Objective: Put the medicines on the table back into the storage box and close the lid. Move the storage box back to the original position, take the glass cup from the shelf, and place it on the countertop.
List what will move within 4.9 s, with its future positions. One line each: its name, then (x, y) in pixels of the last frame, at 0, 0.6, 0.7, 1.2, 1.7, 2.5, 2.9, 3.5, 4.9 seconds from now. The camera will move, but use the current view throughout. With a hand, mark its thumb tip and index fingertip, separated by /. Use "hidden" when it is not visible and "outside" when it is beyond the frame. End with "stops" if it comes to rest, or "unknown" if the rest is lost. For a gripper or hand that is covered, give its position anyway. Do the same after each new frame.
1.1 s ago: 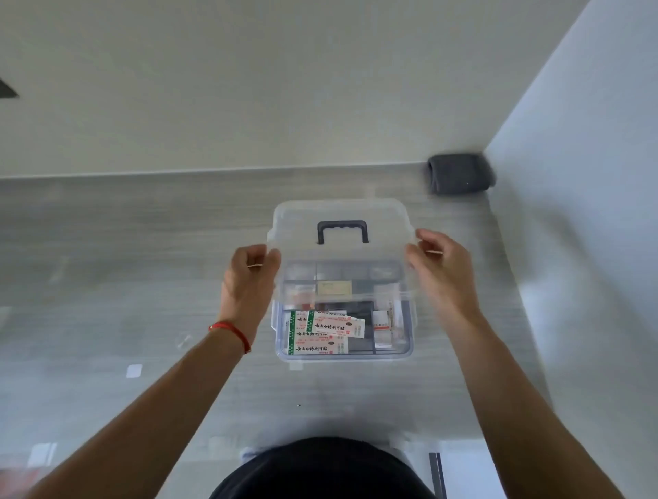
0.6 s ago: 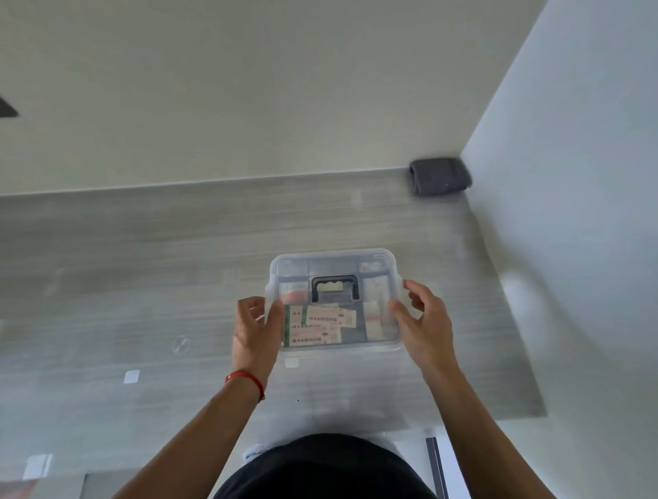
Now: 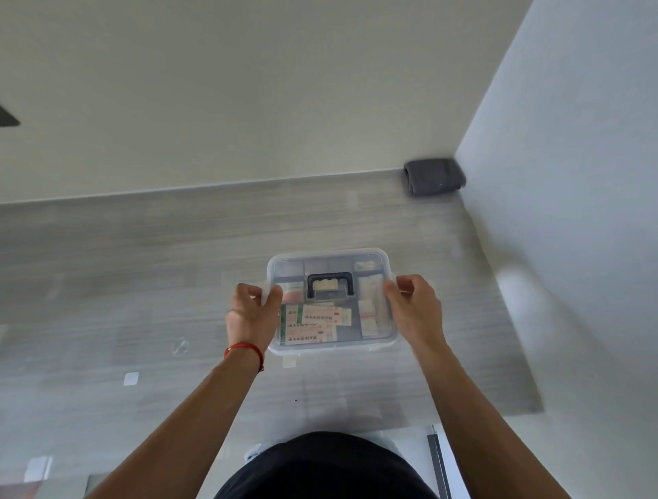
translucent lid with dark handle: (331, 297) (332, 298) (333, 297) (331, 297) (330, 298) (343, 295) (443, 291) (504, 299) hidden
clear plastic medicine storage box: (332, 302) (332, 302) (332, 302) (332, 302) (332, 302) (343, 300) (438, 296) (497, 304) hidden
left hand: (275, 286)/(264, 294) (340, 298)/(352, 272) (349, 304)/(354, 274) (350, 303)/(356, 274) (288, 291)/(256, 301) (296, 306)/(293, 260) (386, 271)/(378, 239) (441, 282)/(446, 258) unknown
right hand: (388, 281)/(395, 279) (386, 283)/(390, 292) (386, 281)/(395, 288) (375, 300)/(392, 283) (361, 294)/(400, 271) (392, 307)/(394, 284) (483, 344)/(492, 329) (526, 372)/(534, 353) outside

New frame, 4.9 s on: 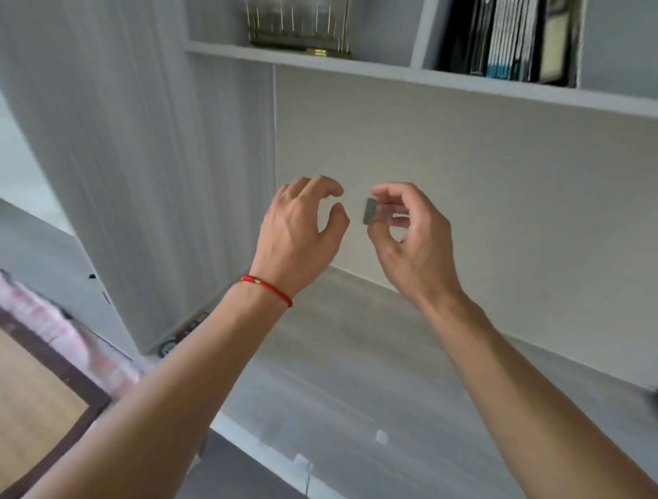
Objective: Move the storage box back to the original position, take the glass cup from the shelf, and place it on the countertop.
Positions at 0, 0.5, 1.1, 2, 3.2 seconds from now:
clear glass cup: hidden outside outside outside (261, 289)
left hand: (335, 205)/(338, 191) outside outside outside (225, 262)/(238, 247)
right hand: (377, 217)/(375, 191) (309, 7)/outside outside outside (222, 277)/(243, 247)

